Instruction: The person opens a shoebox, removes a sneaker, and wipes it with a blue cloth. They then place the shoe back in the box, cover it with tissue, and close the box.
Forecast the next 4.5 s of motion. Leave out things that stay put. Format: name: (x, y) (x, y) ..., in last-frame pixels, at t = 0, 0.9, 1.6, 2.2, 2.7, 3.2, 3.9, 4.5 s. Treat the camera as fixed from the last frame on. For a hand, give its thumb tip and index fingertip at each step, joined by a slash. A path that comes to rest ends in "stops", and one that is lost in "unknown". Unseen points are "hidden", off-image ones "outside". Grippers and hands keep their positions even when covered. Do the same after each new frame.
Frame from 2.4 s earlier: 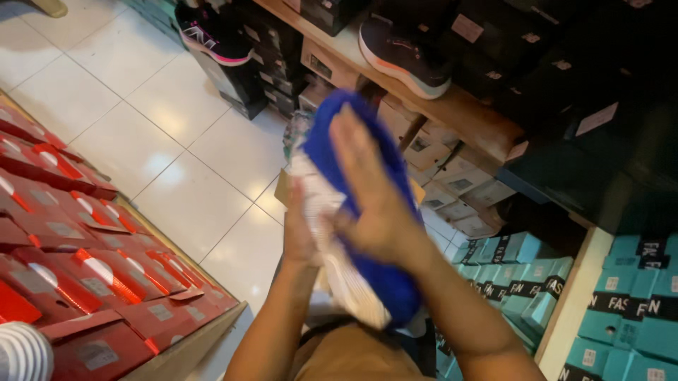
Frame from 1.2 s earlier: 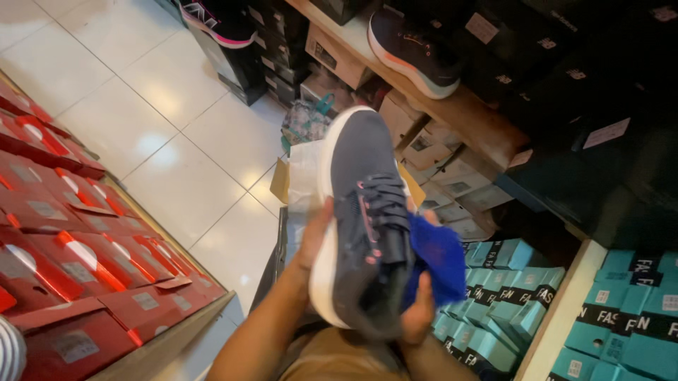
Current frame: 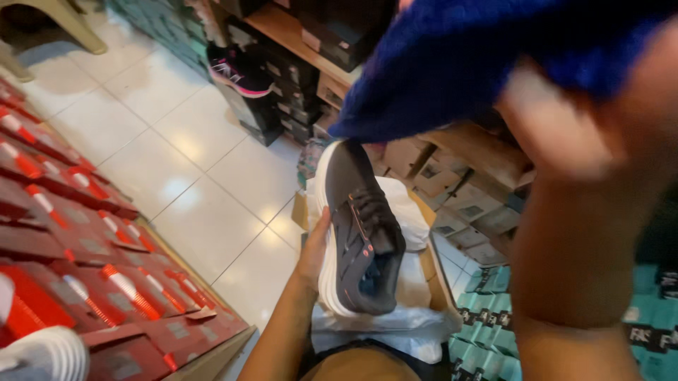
navy sneaker with white sole: (358, 228) (369, 263) (387, 260) (362, 266) (379, 201) (400, 149) (374, 144) (405, 103)
blue cloth: (487, 58) (343, 187) (398, 190) (407, 192) (451, 165) (361, 212) (362, 206) (374, 161)
left hand: (331, 215)/(366, 220) (345, 235)/(342, 208) (377, 229)/(374, 203) (334, 228)/(364, 224) (369, 244)/(332, 198) (353, 217)/(377, 198) (329, 231)/(356, 214) (324, 207)/(351, 198)
right hand: outside (328, 193)/(329, 155) (409, 183)/(402, 161) (422, 198)/(404, 171) (474, 166)/(455, 164) (360, 233)/(383, 199) (377, 214)/(368, 187) (375, 216)/(395, 171)

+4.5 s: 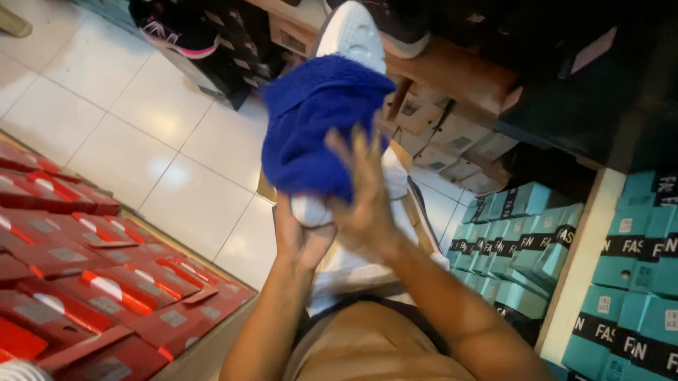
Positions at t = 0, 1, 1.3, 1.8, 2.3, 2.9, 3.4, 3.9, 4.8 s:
navy sneaker with white sole: (350, 44) (350, 129) (351, 151) (353, 203) (343, 201) (348, 242) (357, 248) (357, 253) (360, 219)
blue cloth: (318, 127) (357, 214) (396, 170) (415, 164) (415, 217) (410, 195) (396, 162) (412, 134) (447, 74)
left hand: (281, 185)/(312, 168) (339, 201)/(276, 175) (363, 223)/(310, 192) (324, 233)/(306, 187) (311, 187)/(277, 145) (343, 193)/(363, 193) (357, 219)/(378, 230) (352, 220)/(376, 226) (308, 177)/(338, 189)
right hand: (332, 190)/(344, 134) (368, 192)/(357, 187) (420, 180)/(425, 177) (424, 167)/(415, 157) (400, 253)/(405, 230) (402, 229)/(401, 210) (423, 146)/(424, 125) unknown

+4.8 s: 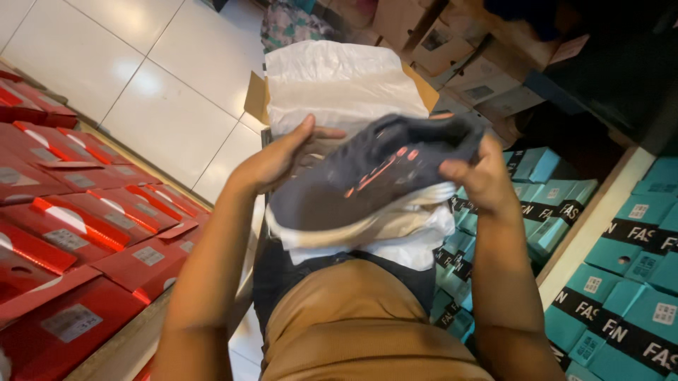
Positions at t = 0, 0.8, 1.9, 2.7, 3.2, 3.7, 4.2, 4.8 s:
navy sneaker with white sole: (371, 178) (365, 117) (376, 142) (378, 156) (375, 143) (368, 108) (349, 169) (344, 166)
left hand: (317, 122)/(348, 138) (349, 198)/(346, 147) (362, 157)/(379, 90) (362, 180)/(373, 136) (353, 172)/(350, 104) (376, 262)/(373, 216) (356, 251)/(351, 250) (383, 278)/(370, 247)
right hand: (437, 172)/(439, 134) (397, 203)/(430, 188) (390, 228)/(386, 225) (389, 228)/(390, 230) (379, 244)/(414, 147) (417, 190)/(418, 105) (416, 196)/(381, 142) (398, 190)/(387, 158)

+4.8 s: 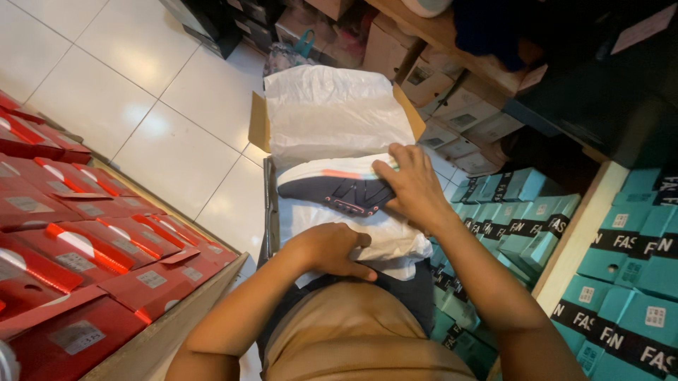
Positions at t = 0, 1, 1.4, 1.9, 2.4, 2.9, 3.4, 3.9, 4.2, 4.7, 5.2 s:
navy sneaker with white sole: (339, 185) (329, 178) (331, 175) (327, 185) (329, 186) (328, 181) (339, 193) (353, 178) (360, 177) (345, 146) (326, 189)
white tissue paper: (334, 111) (334, 111) (334, 111) (334, 111) (334, 111) (334, 111) (336, 119) (296, 104) stops
left hand: (377, 286)/(364, 259) (401, 276)/(397, 241) (408, 236)/(399, 244) (409, 252)/(414, 242) (442, 257)/(425, 243) (296, 102)/(278, 90) (291, 114)/(258, 94) (336, 210)/(362, 170) (337, 205)/(357, 168) (329, 183)/(323, 155) (353, 270)/(372, 247)
right hand: (390, 206)/(378, 175) (382, 190)/(375, 170) (383, 194)/(375, 172) (384, 192)/(372, 179) (379, 196)/(373, 180) (371, 203)/(370, 177) (393, 197)/(384, 190) (407, 178)/(396, 155) (423, 174)/(423, 146) (369, 226)/(386, 157) (381, 185)/(350, 155)

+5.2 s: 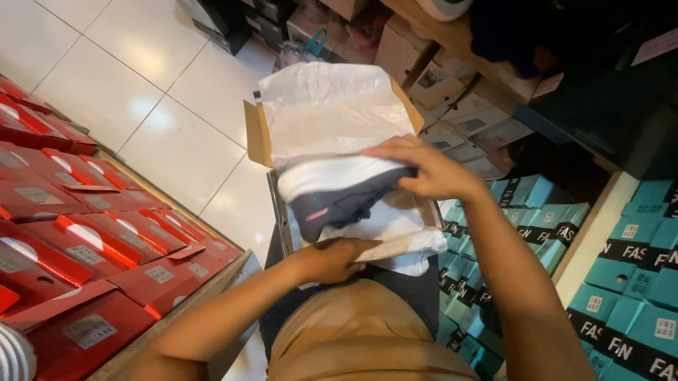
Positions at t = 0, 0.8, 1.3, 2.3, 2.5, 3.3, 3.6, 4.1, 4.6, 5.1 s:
cardboard shoebox with hinged lid: (350, 196) (350, 196) (350, 196) (350, 196) (350, 196) (350, 196) (350, 196) (350, 196) (343, 178) (346, 179)
white tissue paper: (334, 111) (334, 111) (334, 111) (331, 127) (353, 220) (357, 213) (350, 204) (360, 216) (353, 215) (353, 215)
left hand: (364, 273)/(383, 250) (360, 274)/(378, 259) (369, 228)/(363, 227) (357, 239)/(359, 226) (358, 233)/(360, 216) (352, 278)/(364, 264) (354, 278)/(362, 267) (325, 228)/(322, 173) (286, 190)/(276, 191) (278, 190)/(272, 190)
right hand: (397, 189)/(368, 158) (382, 194)/(366, 170) (371, 196)/(369, 172) (433, 145)/(412, 109) (480, 264)/(437, 233) (350, 237)/(336, 234) (334, 251)/(323, 246) (414, 159)/(423, 160) (411, 170)/(424, 177) (418, 166)/(428, 173)

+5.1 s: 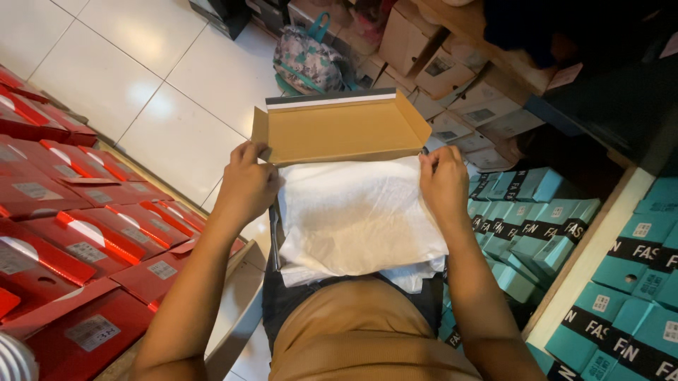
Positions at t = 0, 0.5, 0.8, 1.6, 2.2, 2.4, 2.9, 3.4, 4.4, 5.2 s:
cardboard shoebox with hinged lid: (350, 178) (348, 175) (364, 173) (352, 200) (320, 206) stops
white tissue paper: (358, 217) (358, 217) (394, 186) (403, 193) (375, 191) (377, 188) (375, 186) (365, 194) (373, 194) (364, 193)
left hand: (279, 187)/(274, 187) (311, 161)/(315, 153) (313, 180)/(309, 181) (366, 188)/(370, 180) (386, 274)/(381, 215) (388, 264)/(386, 224) (388, 281)/(379, 255) (380, 274)/(391, 265) (379, 271)/(376, 252) (403, 276)/(401, 272)
right hand: (424, 162)/(434, 170) (469, 256)/(465, 250) (400, 257)/(409, 264) (431, 263)/(428, 233) (436, 259)/(431, 225) (391, 258)/(370, 250) (375, 223)/(384, 199) (362, 153)/(362, 146) (408, 209)/(410, 209) (379, 169)/(378, 163)

